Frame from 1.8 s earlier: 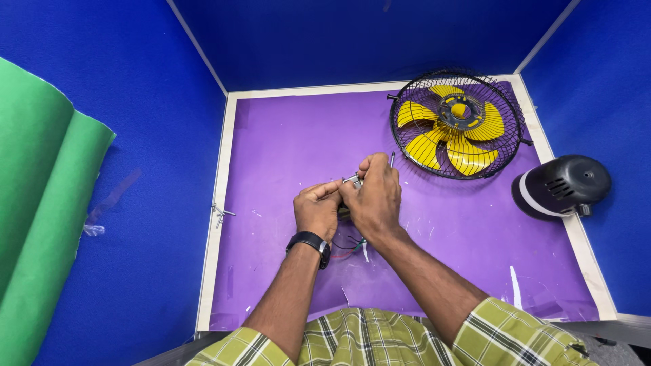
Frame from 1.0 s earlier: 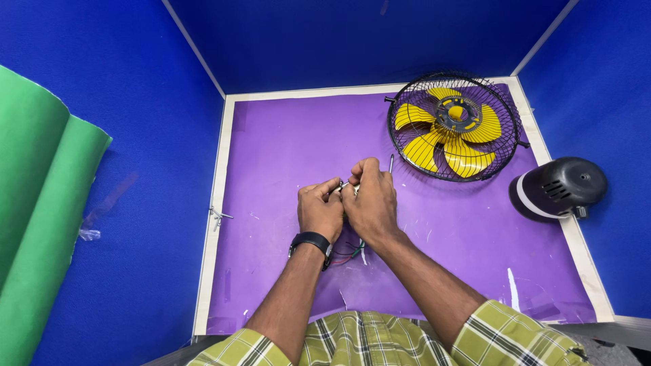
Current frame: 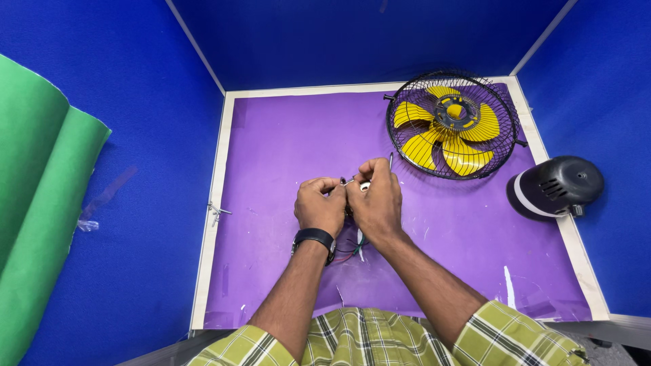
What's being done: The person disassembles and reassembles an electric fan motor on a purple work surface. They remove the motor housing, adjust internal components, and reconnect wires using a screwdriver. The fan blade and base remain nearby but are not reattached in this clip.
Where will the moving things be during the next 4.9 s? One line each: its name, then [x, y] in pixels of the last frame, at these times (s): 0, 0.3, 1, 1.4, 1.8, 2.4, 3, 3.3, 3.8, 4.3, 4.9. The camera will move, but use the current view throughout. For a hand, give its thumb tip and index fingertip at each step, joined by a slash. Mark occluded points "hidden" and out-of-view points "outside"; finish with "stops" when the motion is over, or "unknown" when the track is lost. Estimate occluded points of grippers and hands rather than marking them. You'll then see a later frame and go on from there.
left hand: [342, 186]/[339, 184] [345, 186]/[342, 187] [341, 191]/[337, 182] [336, 192]/[335, 182] [339, 192]/[338, 183] [334, 190]/[332, 182] [335, 193]/[335, 181] [327, 188]/[335, 183] [337, 191]/[337, 185] stops
right hand: [353, 182]/[366, 169] [360, 181]/[374, 169] [360, 174]/[373, 166] [352, 176]/[365, 166] [352, 175]/[365, 166] [354, 175]/[368, 163] [345, 200]/[350, 166] [341, 200]/[348, 165] [350, 190]/[365, 166] stops

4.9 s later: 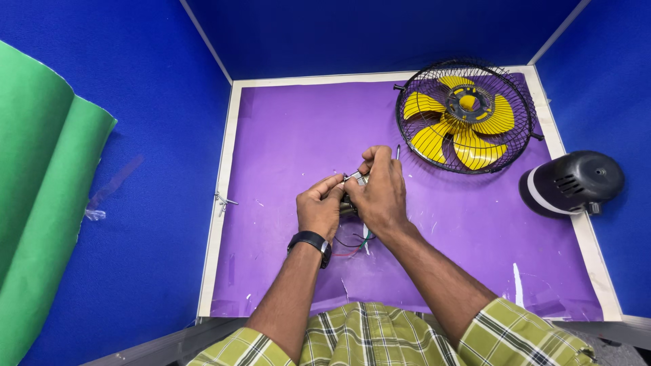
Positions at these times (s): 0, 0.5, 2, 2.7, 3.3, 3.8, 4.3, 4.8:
metal fan motor with wires: [349, 199] [351, 199] [352, 195] [352, 195] [353, 195] [355, 202] [359, 200] [363, 199]
right hand: [352, 183]/[368, 157] [349, 184]/[367, 158] [350, 188]/[354, 164] [351, 191]/[350, 170] [349, 189]/[348, 170] [352, 193]/[349, 177] [354, 190]/[355, 175] [358, 189]/[362, 173]

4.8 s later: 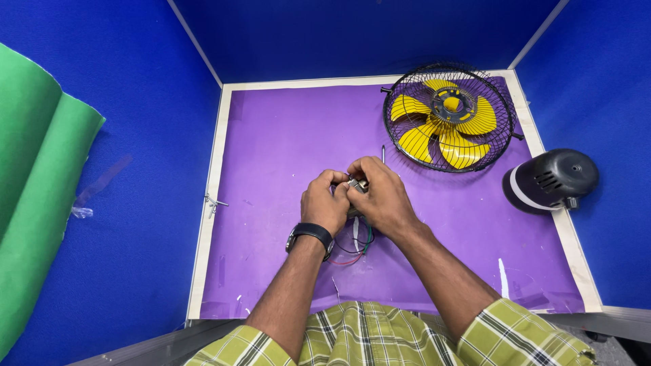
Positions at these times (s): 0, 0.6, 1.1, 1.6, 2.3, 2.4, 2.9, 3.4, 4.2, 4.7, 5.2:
metal fan motor with wires: [355, 198] [351, 201] [349, 201] [358, 203] [366, 202] [366, 203] [367, 201] [363, 206] [361, 211] [359, 211] [354, 213]
left hand: [344, 184]/[343, 179] [338, 187]/[339, 181] [331, 191]/[331, 179] [344, 193]/[342, 174] [351, 185]/[354, 165] [352, 185]/[350, 163] [353, 183]/[353, 164] [350, 181]/[355, 173] [353, 185]/[351, 192] [358, 183]/[361, 189] [354, 195]/[345, 187]
right hand: [350, 188]/[353, 173] [346, 190]/[347, 173] [348, 192]/[342, 177] [357, 195]/[347, 183] [363, 188]/[357, 175] [364, 188]/[357, 175] [363, 187]/[357, 175] [361, 187]/[355, 174] [368, 190]/[366, 180] [366, 191]/[362, 181] [359, 196]/[356, 188]

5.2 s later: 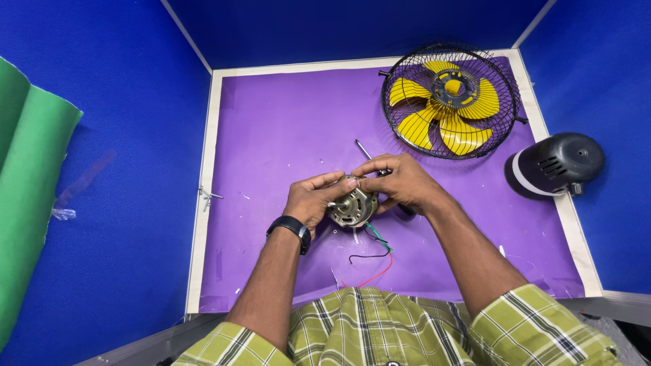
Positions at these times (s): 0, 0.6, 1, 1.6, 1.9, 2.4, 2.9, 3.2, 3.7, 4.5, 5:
left hand: [353, 184]/[344, 176] [348, 189]/[343, 175] [352, 193]/[348, 178] [354, 185]/[350, 173] [354, 187]/[349, 175] [351, 199]/[346, 178] [348, 198]/[338, 180] [341, 198]/[334, 178] [346, 203]/[333, 173] [347, 206]/[323, 174] [360, 189]/[341, 173]
right hand: [358, 185]/[354, 177] [360, 187]/[355, 175] [367, 184]/[360, 175] [361, 183]/[355, 173] [366, 180]/[365, 179] [364, 192]/[360, 185] [360, 187]/[355, 181] [359, 188]/[355, 180] [359, 184]/[356, 178] [359, 181]/[355, 176] [372, 174]/[369, 172]

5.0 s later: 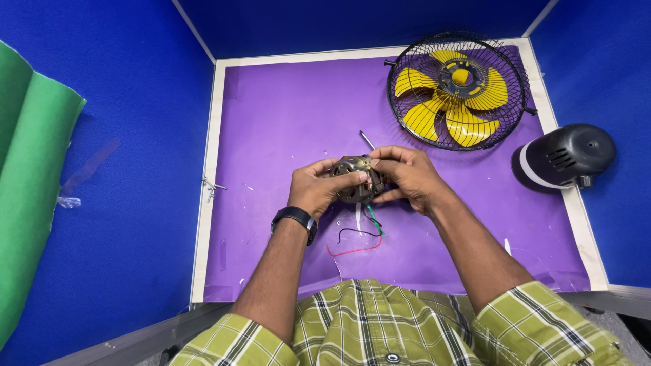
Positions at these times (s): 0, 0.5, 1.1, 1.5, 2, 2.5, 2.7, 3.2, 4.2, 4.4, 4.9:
metal fan motor with wires: [356, 180] [351, 183] [349, 191] [352, 194] [352, 192] [350, 188] [350, 191] [349, 190] [354, 203] [355, 204] [347, 200]
left hand: [361, 177]/[341, 162] [346, 160]/[336, 159] [345, 179]/[341, 172] [346, 188]/[343, 173] [348, 183]/[346, 170] [343, 175]/[340, 166] [346, 176]/[344, 167] [344, 175]/[342, 167] [360, 210]/[351, 183] [361, 214]/[353, 184] [349, 203]/[340, 176]
right hand: [373, 162]/[369, 161] [371, 167]/[366, 163] [368, 172]/[359, 169] [369, 172]/[360, 169] [367, 172]/[359, 167] [366, 168]/[358, 168] [363, 169]/[357, 170] [366, 170]/[357, 170] [364, 171]/[363, 176] [361, 173]/[366, 178] [367, 183]/[353, 171]

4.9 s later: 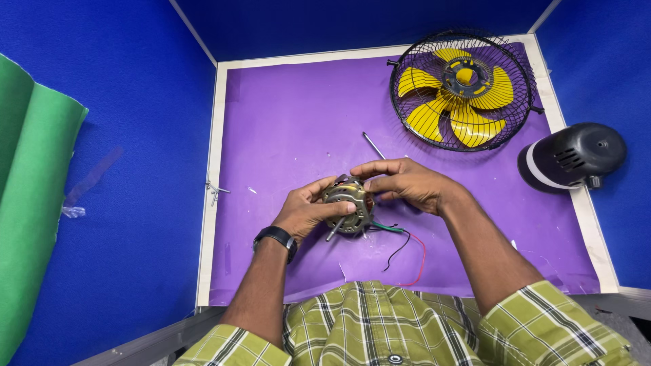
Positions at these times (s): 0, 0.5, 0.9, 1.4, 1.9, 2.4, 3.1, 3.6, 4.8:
left hand: [350, 208]/[341, 180] [353, 210]/[342, 171] [356, 211]/[344, 178] [357, 214]/[340, 191] [357, 215]/[339, 192] [357, 211]/[339, 190] [356, 207]/[339, 186] [358, 204]/[340, 182] [359, 205]/[326, 173]
right hand: [368, 188]/[354, 176] [361, 182]/[356, 168] [366, 178]/[358, 175] [345, 170]/[367, 173] [348, 170]/[365, 159] [355, 168]/[361, 163] [367, 171]/[363, 178] [368, 176]/[364, 185] [356, 180]/[347, 179]

